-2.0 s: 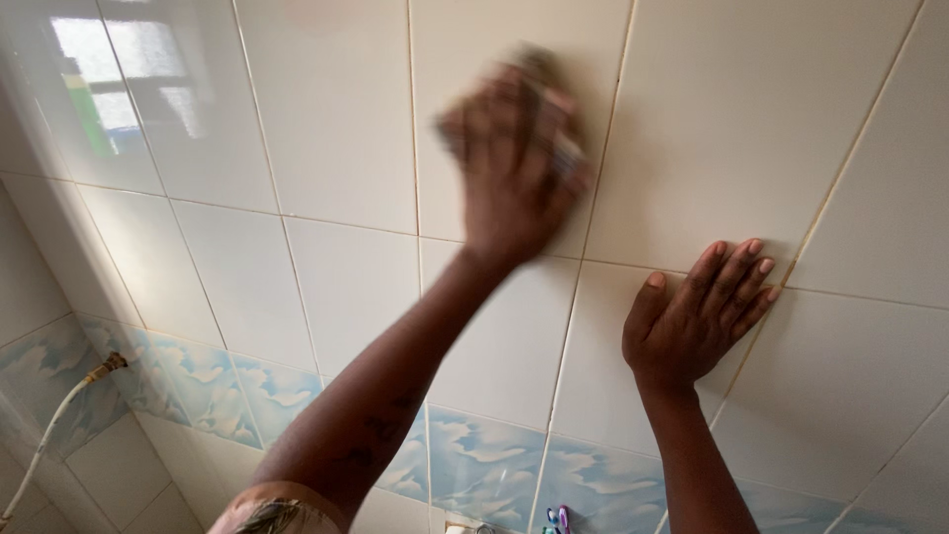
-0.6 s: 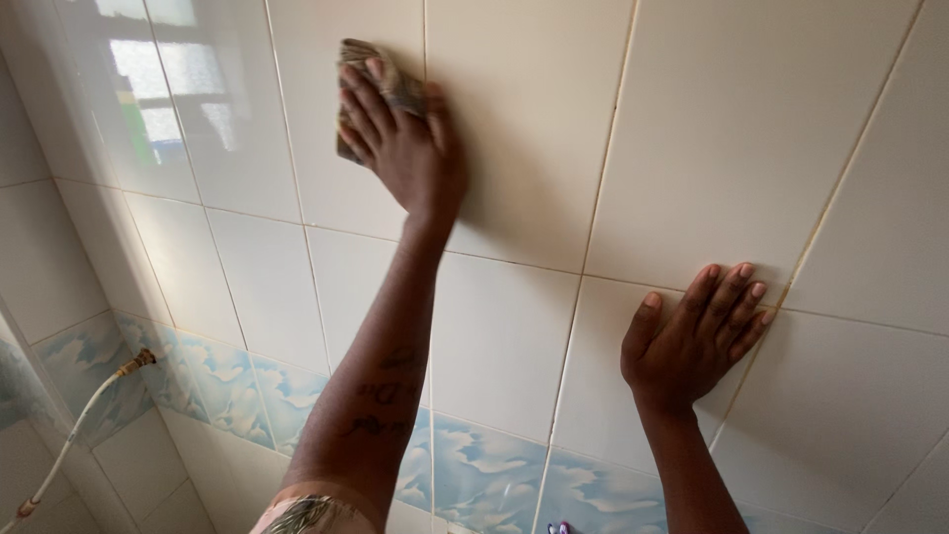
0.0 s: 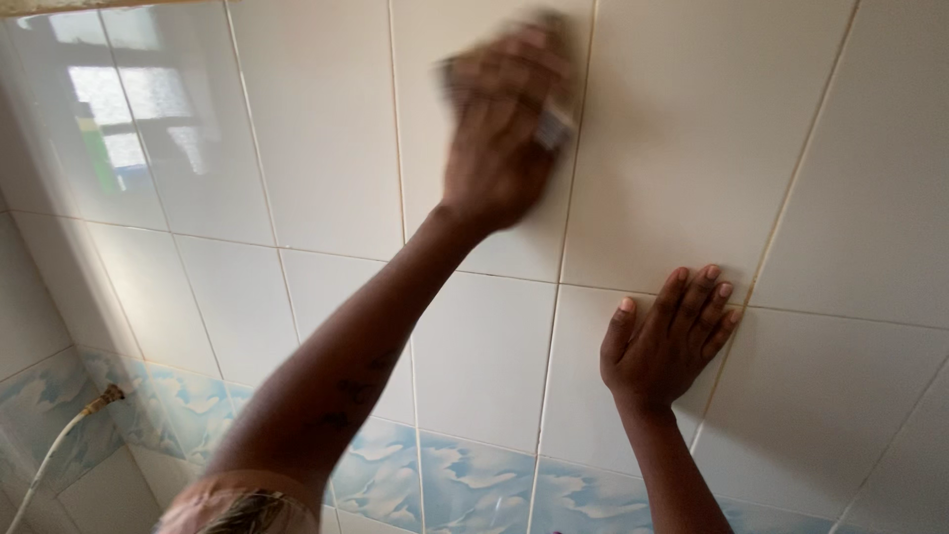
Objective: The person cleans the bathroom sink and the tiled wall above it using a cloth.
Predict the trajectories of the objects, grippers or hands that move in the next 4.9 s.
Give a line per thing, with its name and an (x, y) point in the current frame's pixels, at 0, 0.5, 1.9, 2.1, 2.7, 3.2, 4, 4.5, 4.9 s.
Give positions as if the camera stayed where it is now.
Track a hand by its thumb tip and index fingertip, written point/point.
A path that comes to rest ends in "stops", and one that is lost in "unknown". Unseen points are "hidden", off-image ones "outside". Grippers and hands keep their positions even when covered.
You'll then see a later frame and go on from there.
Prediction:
grey folded cloth: (515, 77) (691, 82) (923, 126) (774, 119) outside outside outside outside outside
left hand: (556, 139)/(533, 59) (717, 147)/(760, 59) (630, 199)/(604, 118) (625, 196)/(603, 126) (625, 192)/(601, 133) (621, 195)/(593, 140) (631, 195)/(604, 141) (637, 202)/(607, 141) (621, 195)/(597, 148)
right hand: (629, 302)/(689, 265) (630, 303)/(690, 266) (862, 134)/outside (732, 159)/(777, 89) (911, 22)/outside outside outside (897, 2)/outside outside

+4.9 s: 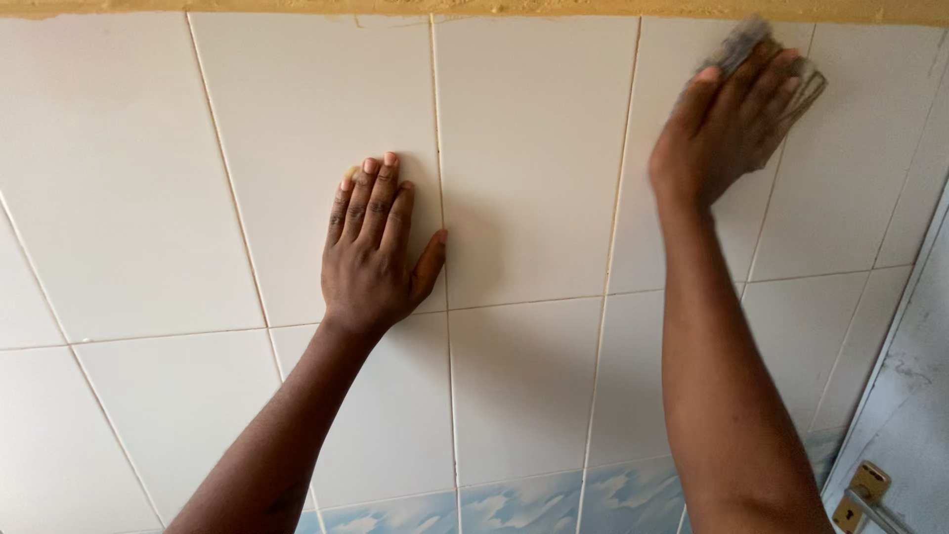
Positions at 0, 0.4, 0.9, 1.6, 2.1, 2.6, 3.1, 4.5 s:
grey folded cloth: (756, 82) (731, 82) (649, 101) (605, 234) (553, 334) (437, 393) (372, 369) (137, 310)
left hand: (440, 227)/(407, 184) (437, 232)/(406, 188) (435, 234)/(404, 189) (424, 242)/(407, 202) (329, 324)/(283, 283) (324, 335)/(280, 291) (299, 338)/(278, 296) (194, 318)/(152, 278)
right hand: (676, 73)/(727, 40) (666, 96)/(719, 37) (596, 129)/(633, 73) (536, 254)/(587, 213) (514, 361)/(548, 324) (409, 438)/(408, 392) (348, 412)/(339, 367) (361, 323)/(370, 276)

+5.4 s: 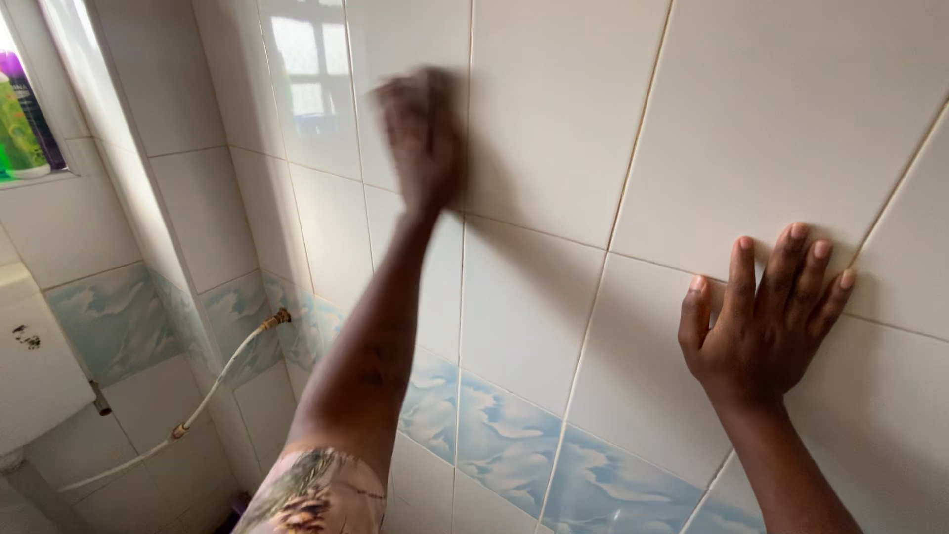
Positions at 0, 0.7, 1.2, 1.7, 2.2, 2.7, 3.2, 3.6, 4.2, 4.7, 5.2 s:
grey folded cloth: (415, 104) (492, 31) outside outside (831, 102) (533, 159) (568, 180) (513, 173) (532, 313) (550, 230) (460, 232)
left hand: (440, 114)/(420, 69) (567, 61)/outside (658, 38)/outside (726, 57)/outside (853, 204)/(903, 128) (565, 195)/(533, 140) (604, 230)/(602, 173) (548, 208)/(525, 162) (563, 350)/(549, 303) (583, 261)/(566, 215) (491, 244)/(456, 215)
right hand: (702, 285)/(747, 230) (712, 278)/(758, 229) (708, 277)/(757, 228) (708, 277)/(757, 228) (701, 277)/(746, 228) (698, 271)/(742, 232) (696, 272)/(745, 222) (694, 273)/(742, 224) (685, 272)/(730, 225) stops

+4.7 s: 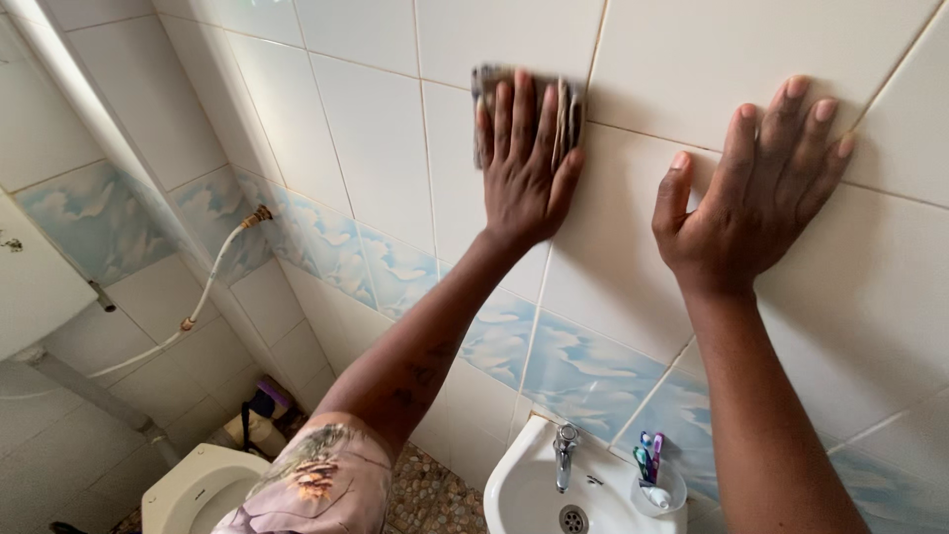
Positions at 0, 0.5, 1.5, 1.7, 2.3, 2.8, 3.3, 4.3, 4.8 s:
grey folded cloth: (528, 119) (424, 130) outside outside outside outside outside hidden outside
left hand: (569, 156)/(548, 98) (462, 141)/(418, 108) outside outside unknown
right hand: (689, 162)/(752, 99) (680, 163)/(745, 98) (686, 161)/(746, 94) (688, 151)/(745, 97) (688, 155)/(756, 86) (686, 149)/(750, 83) (799, 53)/outside unknown

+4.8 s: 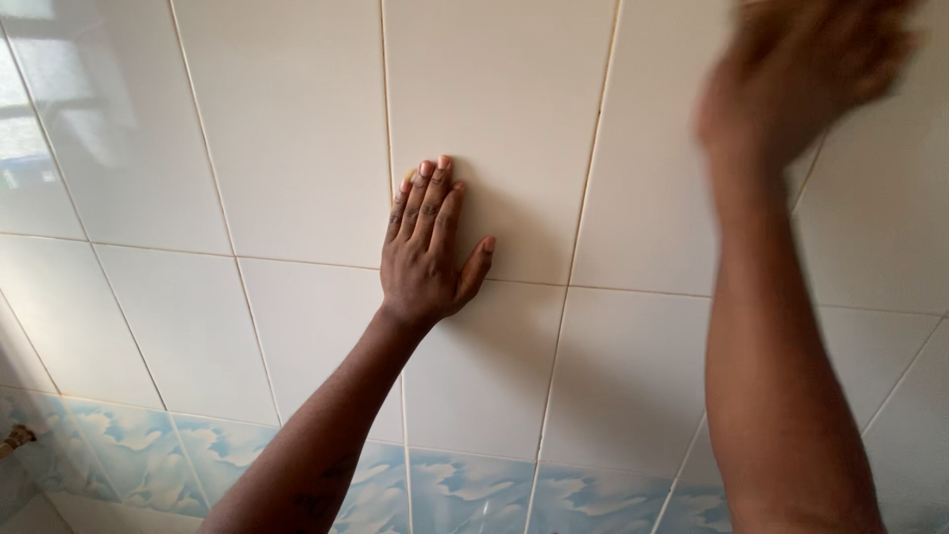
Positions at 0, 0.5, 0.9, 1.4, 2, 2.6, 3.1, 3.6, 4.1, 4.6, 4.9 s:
grey folded cloth: (816, 18) (646, 108) (564, 222) (526, 277) (491, 297) (492, 362) (581, 282) (649, 260) (754, 175) (736, 102) outside
left hand: (484, 234)/(454, 181) (470, 246)/(443, 187) (457, 253)/(434, 193) (427, 248)/(429, 200) (434, 245)/(428, 198) (445, 248)/(422, 197) (440, 227)/(416, 186) (513, 232)/(483, 175) (551, 272)/(529, 211) (546, 273)/(527, 212) (543, 277)/(523, 216)
right hand: (695, 41)/outside (605, 139)/(663, 85) (525, 256)/(577, 209) (488, 306)/(536, 265) (450, 323)/(499, 291) (460, 384)/(511, 359) (559, 305)/(608, 278) (682, 276)/(750, 257) (727, 202)/(809, 153) (727, 130)/(795, 64) outside

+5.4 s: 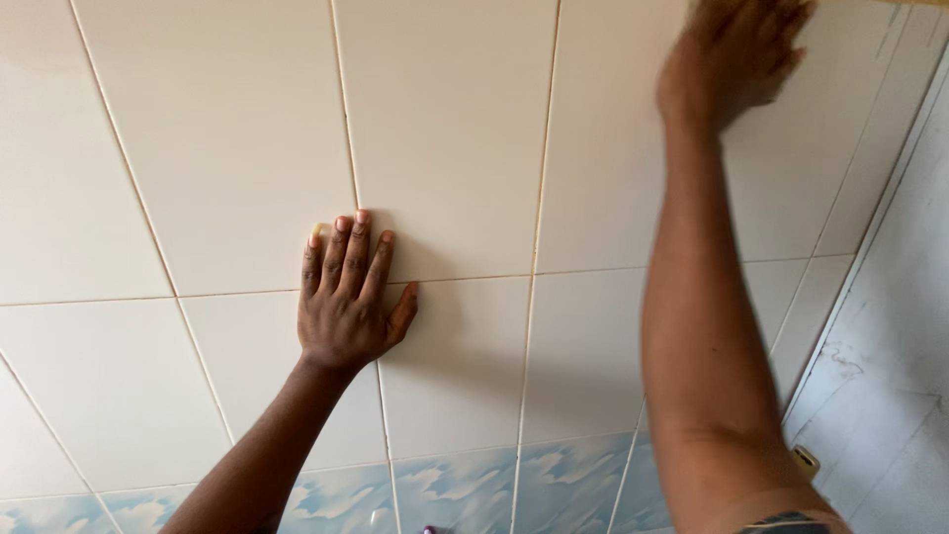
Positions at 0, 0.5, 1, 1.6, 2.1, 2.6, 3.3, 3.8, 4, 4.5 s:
grey folded cloth: (734, 15) (701, 32) (579, 49) (554, 43) (483, 108) (469, 167) (571, 199) (519, 229) (490, 388) (487, 339)
left hand: (411, 283)/(382, 228) (402, 285)/(374, 231) (404, 286)/(380, 233) (404, 292)/(381, 239) (399, 293)/(351, 232) (397, 295)/(351, 235) (386, 290)/(344, 232) (390, 276)/(352, 232) (391, 274)/(353, 232) (395, 273)/(359, 230)
right hand: outside (635, 26)/outside (526, 75)/(581, 21) (491, 36)/outside (447, 143)/(497, 90) (441, 201)/(481, 150) (521, 230)/(571, 198) (495, 262)/(536, 222) (475, 395)/(506, 362) (465, 363)/(500, 329)

